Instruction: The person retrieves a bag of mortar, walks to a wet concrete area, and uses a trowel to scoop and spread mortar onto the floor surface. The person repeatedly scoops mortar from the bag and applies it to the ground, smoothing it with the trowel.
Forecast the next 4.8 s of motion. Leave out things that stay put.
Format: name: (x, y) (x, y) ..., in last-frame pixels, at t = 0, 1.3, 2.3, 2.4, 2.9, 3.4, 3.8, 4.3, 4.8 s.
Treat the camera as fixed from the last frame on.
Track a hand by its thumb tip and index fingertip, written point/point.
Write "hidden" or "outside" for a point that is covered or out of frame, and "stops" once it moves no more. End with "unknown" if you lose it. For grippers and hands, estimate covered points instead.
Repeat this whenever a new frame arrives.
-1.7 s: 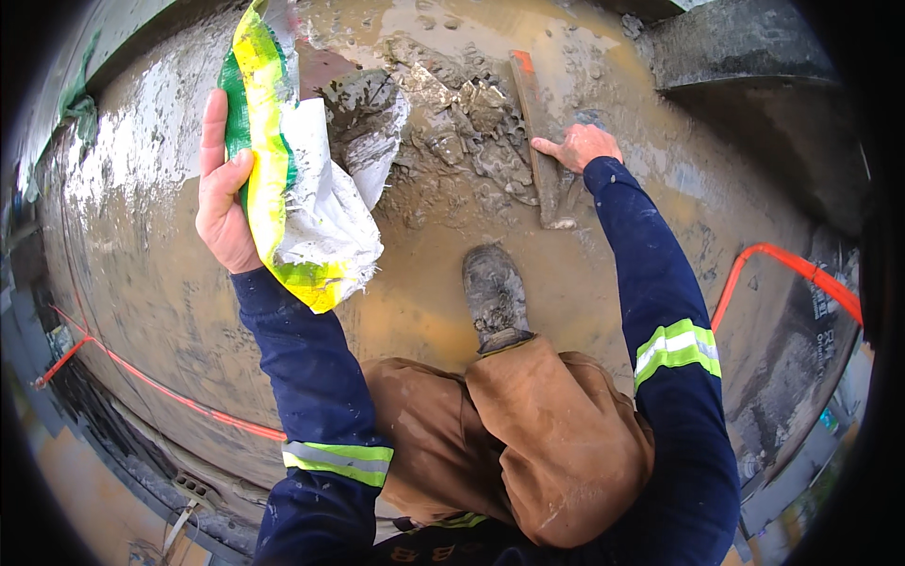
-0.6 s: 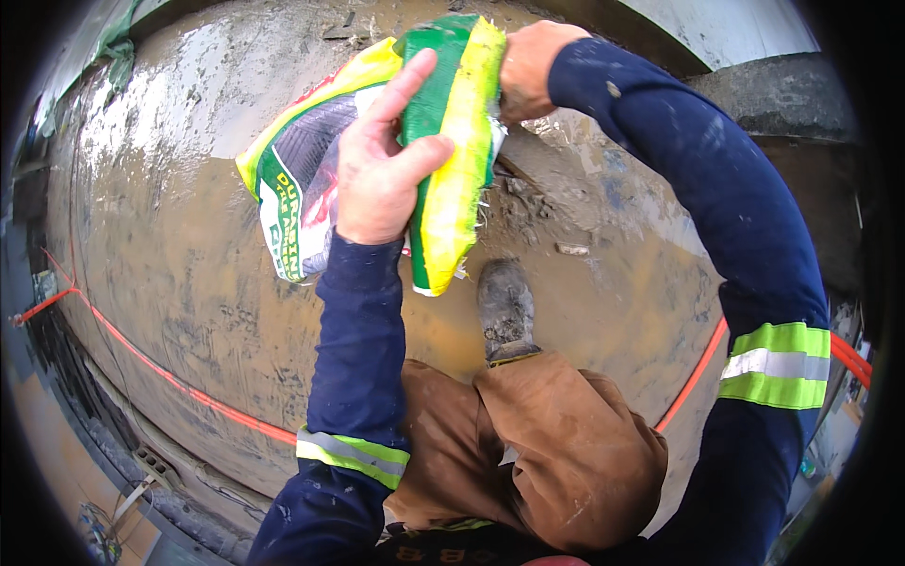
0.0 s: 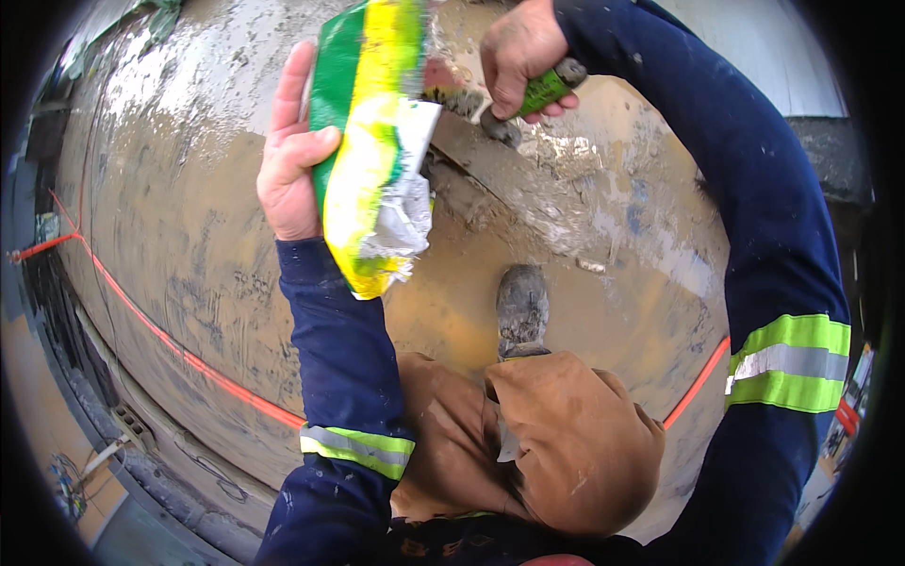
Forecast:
green, yellow and white woven mortar bag: (375, 149) (399, 166) (413, 160) (413, 156) (453, 156) (445, 155) (440, 161) (443, 153) (442, 161)
trowel with green handle: (506, 127) (666, 226) (561, 150) (568, 153) (644, 165) (606, 90) (641, 162) (586, 186) (640, 176)
short muddy stick: hidden hidden (535, 111) (540, 106) (602, 107) (588, 101) (588, 159) (590, 153) (591, 148)
left hand: (332, 138)/(318, 47) (313, 158)/(300, 113) (330, 153)/(325, 101) (335, 151)/(334, 100) (407, 144)/(403, 104) (402, 149)/(392, 107) (395, 152)/(386, 108) (392, 144)/(386, 102) (389, 148)/(393, 110)
right hand: (500, 121)/(523, 121) (661, 244)/(668, 246) (577, 138)/(573, 129) (589, 140)/(584, 133) (674, 169)/(672, 157) (635, 113)/(631, 107) (666, 190)/(666, 172) (612, 192)/(602, 178) (669, 186)/(659, 169)

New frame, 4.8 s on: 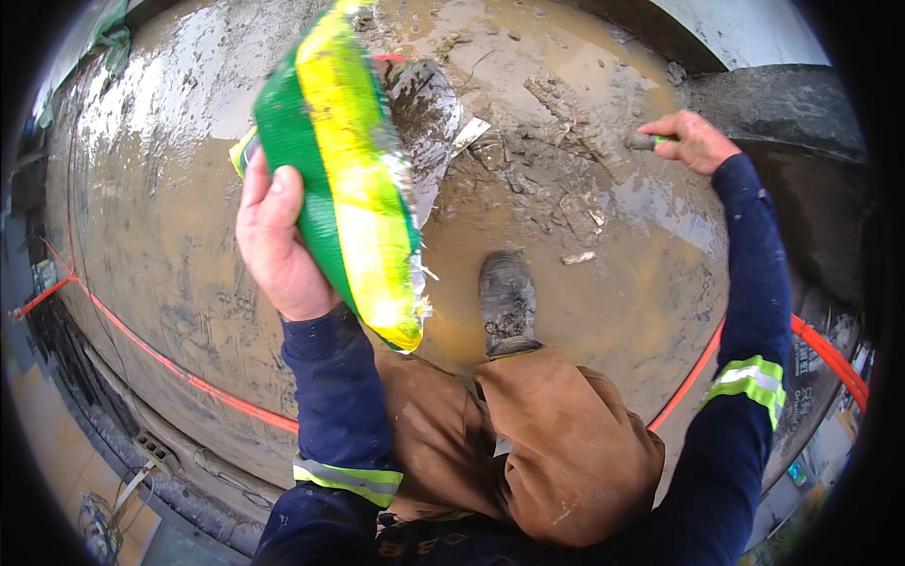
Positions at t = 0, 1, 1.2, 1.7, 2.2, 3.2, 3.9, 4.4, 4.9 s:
green, yellow and white woven mortar bag: (353, 170) (373, 173) (379, 169) (371, 178) (372, 173) (387, 162) (388, 156) (410, 151) (415, 155)
trowel with green handle: (622, 141) (654, 251) (641, 293) (571, 208) (519, 174) (663, 179) (636, 156) (693, 208) (682, 186)
left hand: (284, 172)/(293, 123) (314, 170)/(317, 123) (320, 166)/(326, 120) (312, 182)/(317, 132) (327, 172)/(326, 127) (320, 168)/(326, 123) (317, 164)/(324, 121) (337, 148)/(346, 108) (342, 149)/(354, 108)
right hand: (657, 150)/(644, 132) (653, 279)/(663, 269) (634, 318)/(641, 317) (576, 239)/(583, 225) (543, 255)/(553, 202) (648, 193)/(652, 205) (646, 168)/(638, 180) (682, 215)/(675, 222) (673, 192)/(663, 203)

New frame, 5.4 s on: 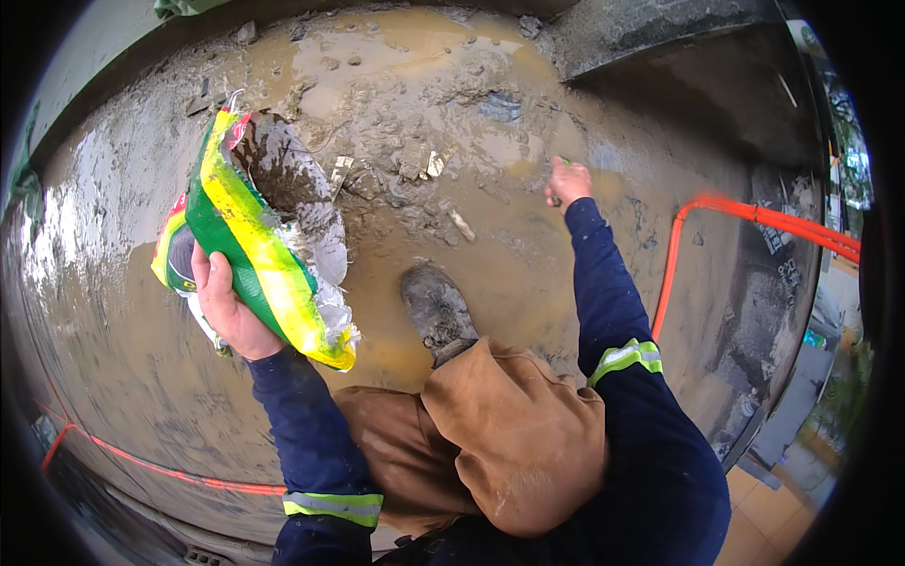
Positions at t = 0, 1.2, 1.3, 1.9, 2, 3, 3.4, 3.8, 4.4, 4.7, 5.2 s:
green, yellow and white woven mortar bag: (266, 233) (257, 239) (257, 240) (255, 225) (258, 221) (258, 219) (252, 236) (234, 270) (155, 367) stops
trowel with green handle: (566, 144) (486, 97) (481, 97) (544, 60) (557, 74) (480, 57) (470, 59) (417, 123) (427, 196) (365, 302) (371, 204)
flat white debris scrap: (341, 173) (341, 173) (341, 173) (341, 173) (341, 173) (341, 173) (341, 173) (341, 173) (341, 173) (341, 173) (335, 128)
left hand: (211, 258)/(209, 221) (200, 265)/(197, 225) (199, 266)/(196, 227) (202, 258)/(200, 219) (203, 247)/(202, 210) (201, 249)/(201, 210) (201, 262)/(200, 221) (181, 305)/(175, 259) (87, 438)/(84, 386) (83, 454)/(74, 411) (87, 453)/(81, 420)
right hand: (548, 156)/(546, 167) (488, 109)/(499, 122) (485, 111)/(499, 121) (528, 83)/(536, 85) (551, 99)/(559, 108) (479, 76)/(489, 73) (475, 96)/(487, 80) (457, 149)/(451, 124) (463, 229)/(470, 208) (398, 291)/(401, 279) (408, 188)/(412, 177)

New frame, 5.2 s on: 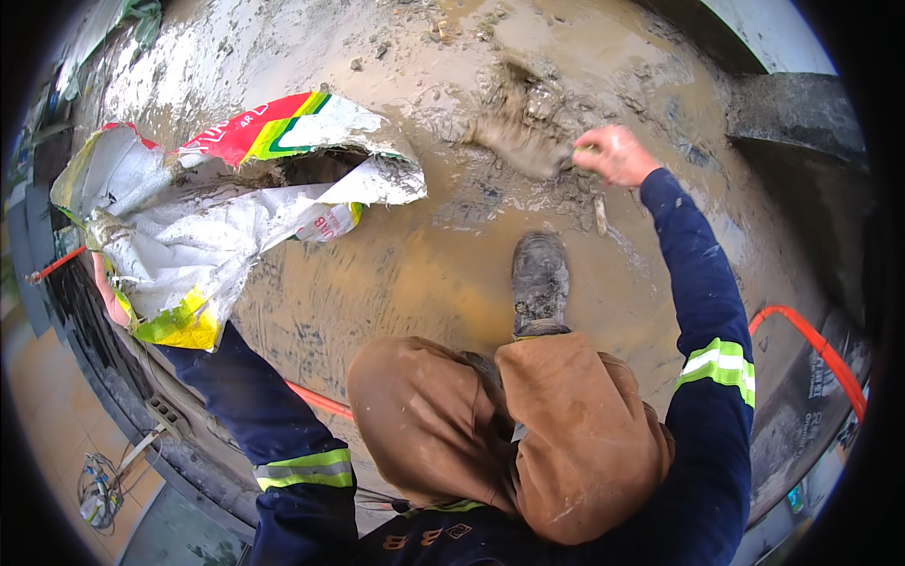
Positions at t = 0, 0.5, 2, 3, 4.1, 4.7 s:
green, yellow and white woven mortar bag: (226, 205) (227, 207) (205, 247) (220, 200) (225, 204) (234, 185)
trowel with green handle: (534, 153) (465, 265) (553, 66) (507, 167) (480, 100) (581, 122)
long wooden slat with orange tip: hidden hidden hidden (292, 138) (297, 142) (313, 134)
flat white debris scrap: (531, 68) (559, 13) outside outside outside hidden
left hand: (102, 263)/(114, 226) (95, 252)/(108, 216) (99, 329)/(103, 306) (93, 251)/(107, 210) (103, 244)/(116, 205) (105, 230)/(122, 196)
right hand: (579, 156)/(583, 148) (507, 264)/(518, 249) (582, 100)/(579, 93) (527, 172)/(541, 177) (509, 122)/(519, 121) (607, 156)/(621, 145)

